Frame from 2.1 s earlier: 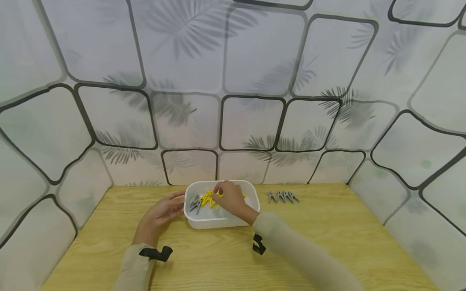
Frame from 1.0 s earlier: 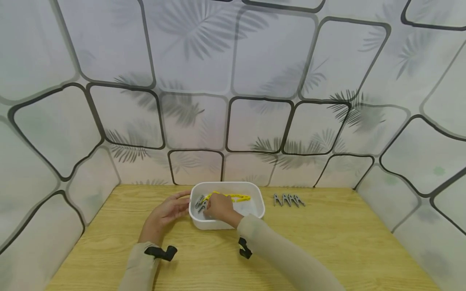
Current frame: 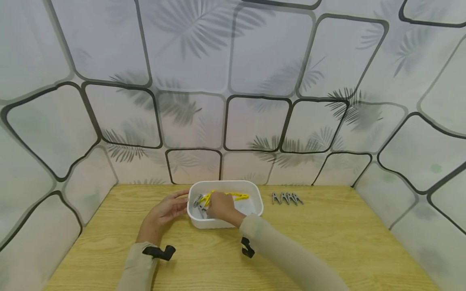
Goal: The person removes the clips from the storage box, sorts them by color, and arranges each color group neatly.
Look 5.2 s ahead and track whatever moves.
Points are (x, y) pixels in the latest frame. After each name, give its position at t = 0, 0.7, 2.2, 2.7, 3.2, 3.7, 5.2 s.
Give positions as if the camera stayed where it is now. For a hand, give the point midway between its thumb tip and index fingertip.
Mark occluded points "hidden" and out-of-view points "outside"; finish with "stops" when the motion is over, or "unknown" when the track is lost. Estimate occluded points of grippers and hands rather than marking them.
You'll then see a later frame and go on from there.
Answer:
grey clothes clip: (202, 210) (212, 199) (293, 181) (307, 188) (307, 195) (304, 198) (301, 197)
right hand: (213, 212) (221, 201) (299, 186) (313, 192) (313, 199) (311, 200) (301, 193)

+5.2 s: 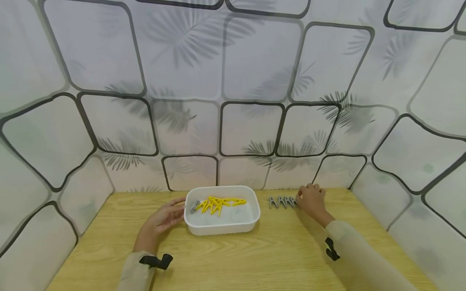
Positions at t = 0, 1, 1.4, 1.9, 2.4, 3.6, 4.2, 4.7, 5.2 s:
grey clothes clip: (195, 207) (195, 207) (195, 207) (195, 207) (193, 208) (198, 206) (201, 203) (214, 198) (244, 189)
right hand: (298, 196) (222, 189) (204, 202) (196, 209) (194, 209) (204, 206) (206, 201) (220, 199) (251, 191)

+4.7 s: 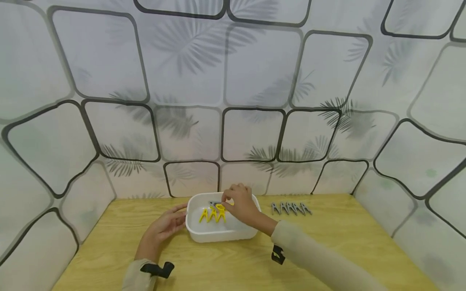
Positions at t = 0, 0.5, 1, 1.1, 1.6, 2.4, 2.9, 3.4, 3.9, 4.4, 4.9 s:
grey clothes clip: (216, 203) (246, 195) (284, 188) (291, 189) (314, 199) (315, 205) (314, 205) (313, 206) stops
right hand: (222, 204) (253, 197) (291, 190) (298, 191) (320, 202) (323, 206) (321, 207) (321, 210) (319, 212) stops

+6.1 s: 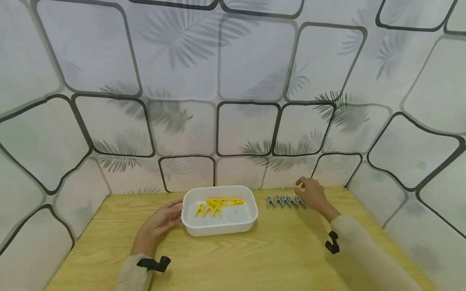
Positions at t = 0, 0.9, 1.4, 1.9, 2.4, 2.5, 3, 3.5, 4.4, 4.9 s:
yellow clothes clip: (213, 201) (213, 201) (213, 201) (213, 201) (214, 201) (214, 201) (214, 198) (235, 189) (278, 197) (280, 208)
right hand: (295, 187) (233, 187) (221, 198) (219, 201) (219, 204) (219, 204) (219, 201) (239, 194) (281, 203) (283, 212)

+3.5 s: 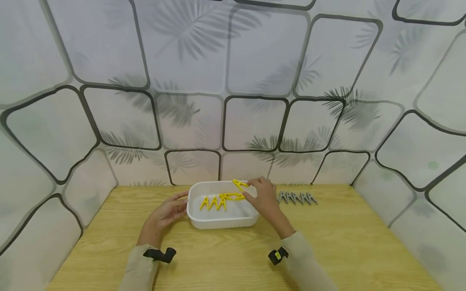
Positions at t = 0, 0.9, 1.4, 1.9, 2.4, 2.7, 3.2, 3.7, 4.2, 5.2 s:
yellow clothes clip: (240, 184) (284, 194) (285, 204) (281, 209) stops
right hand: (244, 190) (286, 199) (288, 208) (284, 214) (281, 215) (280, 214) (276, 204) (263, 192) (236, 191) (228, 205)

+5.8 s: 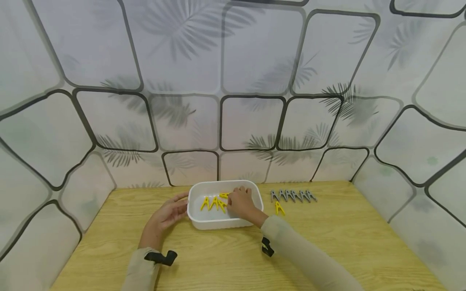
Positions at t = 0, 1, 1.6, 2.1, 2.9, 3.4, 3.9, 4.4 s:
yellow clothes clip: (221, 205) (234, 192) (267, 187) (285, 192) (290, 206) stops
right hand: (230, 206) (240, 193) (272, 190) (291, 195) (296, 208) stops

